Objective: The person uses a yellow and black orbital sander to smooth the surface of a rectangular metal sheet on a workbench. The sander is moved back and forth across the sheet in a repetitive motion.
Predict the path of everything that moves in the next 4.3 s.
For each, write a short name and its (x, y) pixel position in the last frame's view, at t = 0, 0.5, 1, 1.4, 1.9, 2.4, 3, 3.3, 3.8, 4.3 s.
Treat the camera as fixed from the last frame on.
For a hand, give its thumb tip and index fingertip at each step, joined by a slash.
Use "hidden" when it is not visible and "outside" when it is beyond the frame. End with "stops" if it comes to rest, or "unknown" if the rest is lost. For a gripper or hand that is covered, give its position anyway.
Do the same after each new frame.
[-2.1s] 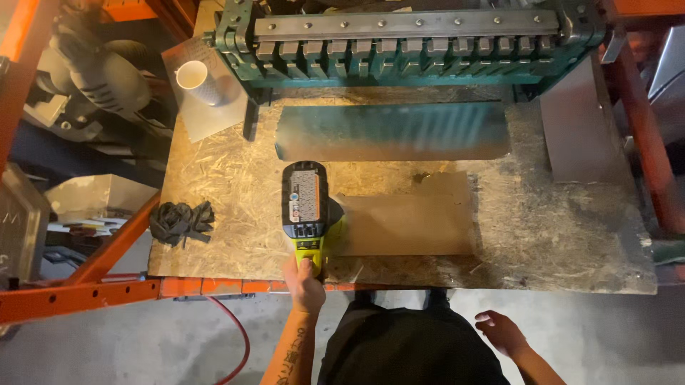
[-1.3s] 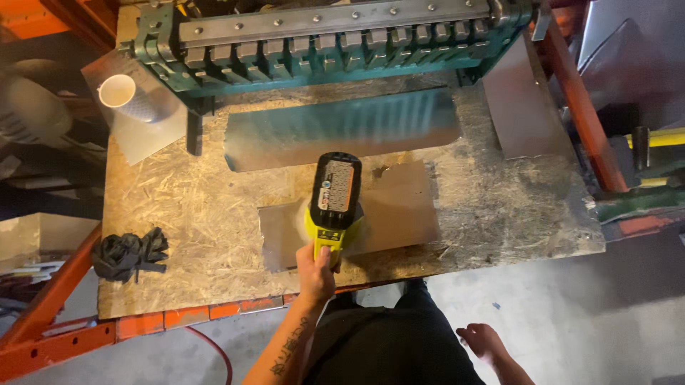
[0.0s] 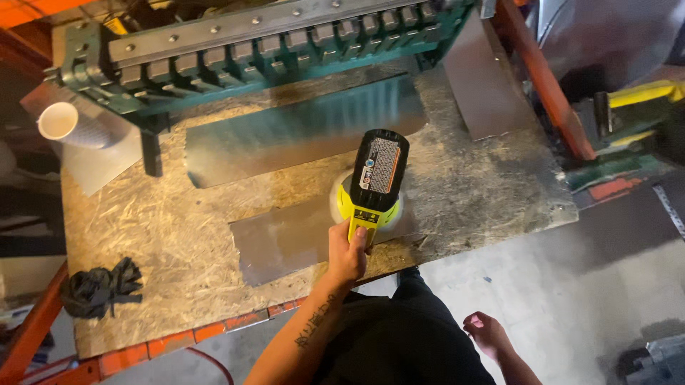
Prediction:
yellow and black orbital sander: (372, 187) (316, 206) (272, 225) (251, 237) (266, 229) (318, 212) (368, 190) (378, 184) (345, 205) (281, 228)
left hand: (363, 227)/(369, 239) (313, 249)/(322, 264) (274, 272)/(290, 285) (255, 283)/(270, 289) (267, 272)/(282, 282) (313, 253)/(321, 265) (361, 229)/(360, 243) (372, 221)/(373, 235) (341, 247)/(345, 260) (281, 271)/(290, 285)
right hand: (466, 326)/(464, 327) (450, 306)/(446, 309) (437, 298)/(434, 301) (431, 296)/(429, 298) (436, 302)/(434, 308) (453, 316)/(448, 317) (462, 321)/(457, 323) (466, 325)/(460, 326) (456, 316)/(450, 317) (433, 313)/(428, 318)

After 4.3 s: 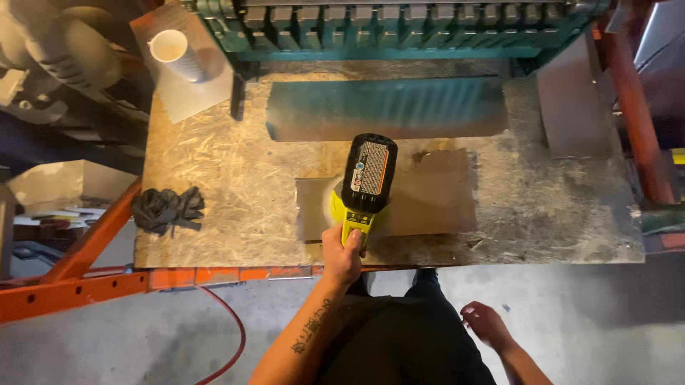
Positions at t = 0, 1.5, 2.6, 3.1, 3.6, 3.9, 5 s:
yellow and black orbital sander: (365, 189) (415, 189) (424, 188) (362, 199) (332, 196) (367, 197) (472, 173)
left hand: (358, 229)/(359, 245) (416, 230)/(417, 241) (419, 228)/(415, 243) (360, 241)/(360, 252) (334, 235)/(339, 249) (366, 237)/(369, 248) (465, 209)/(456, 227)
right hand: (468, 318)/(461, 321) (506, 307)/(501, 309) (476, 304)/(471, 305) (464, 304)/(463, 305) (475, 312)/(470, 312) (488, 313)/(482, 315) (509, 325)/(501, 325)

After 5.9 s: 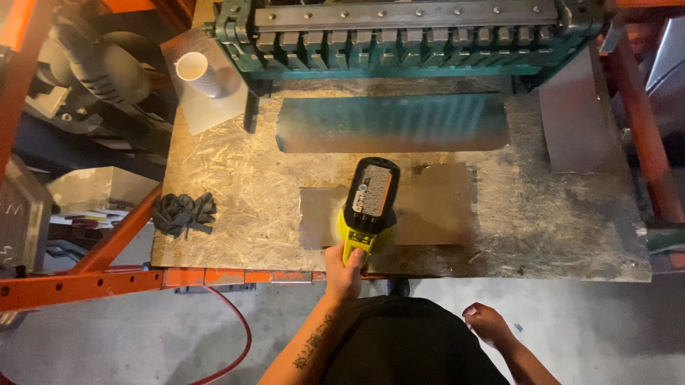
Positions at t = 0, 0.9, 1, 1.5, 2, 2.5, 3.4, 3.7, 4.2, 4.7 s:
yellow and black orbital sander: (367, 211) (342, 205) (355, 203) (414, 194) (466, 175) (437, 192) (329, 200) (322, 201) (366, 201) (416, 196)
left hand: (360, 249)/(361, 262) (337, 243)/(340, 255) (348, 241)/(349, 253) (402, 228)/(399, 243) (450, 206)/(440, 223) (423, 224)/(419, 240) (326, 235)/(331, 249) (322, 235)/(325, 251) (360, 237)/(361, 252) (408, 228)/(402, 246)
right hand: (468, 319)/(464, 320) (463, 317)/(460, 322) (465, 318)/(460, 323) (473, 341)/(468, 338) (482, 347)/(478, 352) (477, 335)/(474, 342) (462, 312)/(460, 318) (465, 313)/(460, 317) (476, 320)/(469, 324) (497, 338)/(489, 341)

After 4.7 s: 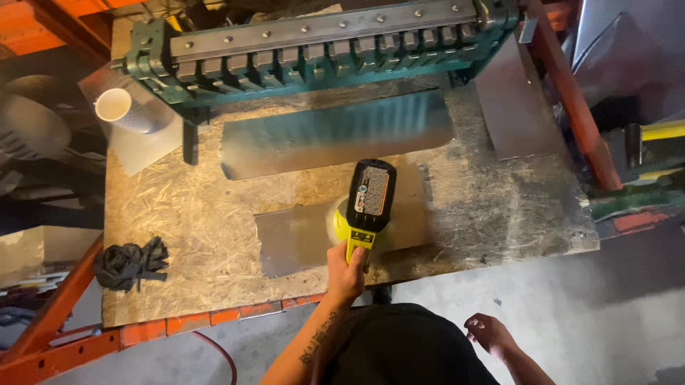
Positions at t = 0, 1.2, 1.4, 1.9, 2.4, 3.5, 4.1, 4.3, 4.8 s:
yellow and black orbital sander: (366, 211) (360, 210) (336, 219) (284, 230) (312, 219) (411, 189) (377, 201) (358, 209) (304, 224)
left hand: (361, 246)/(361, 263) (353, 246)/(358, 261) (330, 256)/(334, 271) (283, 269)/(292, 282) (306, 257)/(314, 272) (397, 222)/(397, 237) (366, 238)/(372, 252) (348, 247)/(353, 259) (298, 265)/(312, 273)
right hand: (471, 327)/(465, 331) (466, 317)/(460, 321) (457, 314)/(453, 318) (441, 312)/(440, 318) (451, 322)/(445, 326) (476, 342)/(471, 347) (465, 324)/(460, 328) (460, 319)/(455, 325) (446, 313)/(443, 320)

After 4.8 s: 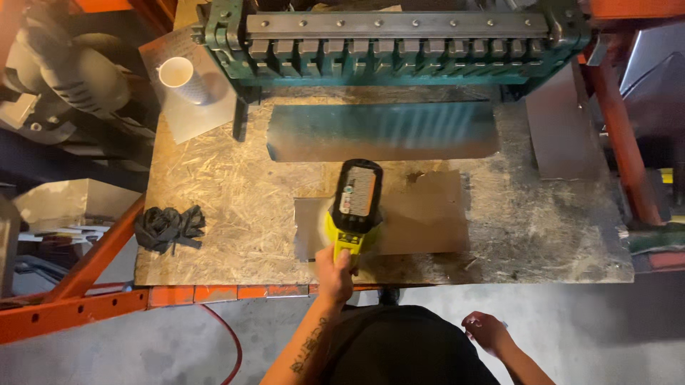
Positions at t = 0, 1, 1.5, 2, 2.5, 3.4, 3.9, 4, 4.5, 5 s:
yellow and black orbital sander: (354, 212) (389, 206) (442, 202) (464, 196) (421, 205) (338, 208) (369, 206) (381, 207) (436, 204) (456, 198)
left hand: (346, 250)/(354, 261) (379, 240)/(376, 258) (430, 235)/(424, 250) (450, 229)/(439, 240) (411, 239)/(409, 253) (333, 245)/(334, 260) (361, 240)/(361, 255) (373, 242)/(373, 255) (424, 233)/(416, 249) (441, 230)/(436, 241)
right hand: (468, 324)/(463, 330) (482, 333)/(475, 337) (501, 347)/(494, 351) (501, 349)/(495, 354) (484, 338)/(479, 342) (462, 320)/(461, 326) (469, 323)/(464, 328) (471, 326)/(466, 329) (486, 339)/(481, 343) (491, 340)/(487, 345)

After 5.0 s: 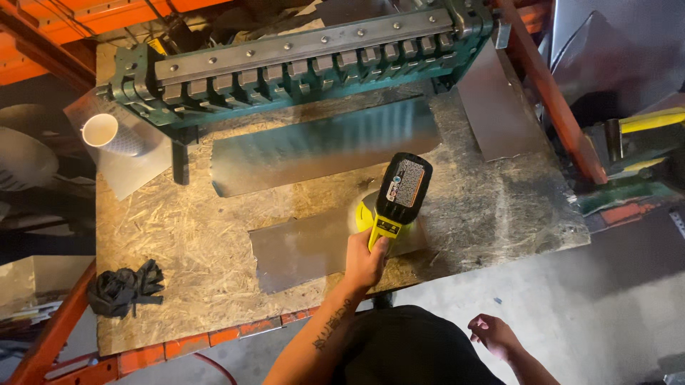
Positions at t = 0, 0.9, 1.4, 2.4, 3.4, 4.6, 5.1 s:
yellow and black orbital sander: (396, 203) (310, 232) (282, 237) (383, 209) (359, 222) (289, 241) (331, 231)
left hand: (387, 238)/(387, 248) (308, 269)/(312, 284) (284, 275)/(290, 289) (377, 241)/(372, 255) (354, 257)/(354, 269) (287, 279)/(292, 294) (326, 267)/(328, 281)
right hand: (471, 327)/(469, 332) (448, 311)/(446, 316) (446, 309)/(444, 317) (475, 333)/(474, 340) (464, 319)/(462, 326) (444, 316)/(446, 323) (458, 327)/(458, 332)

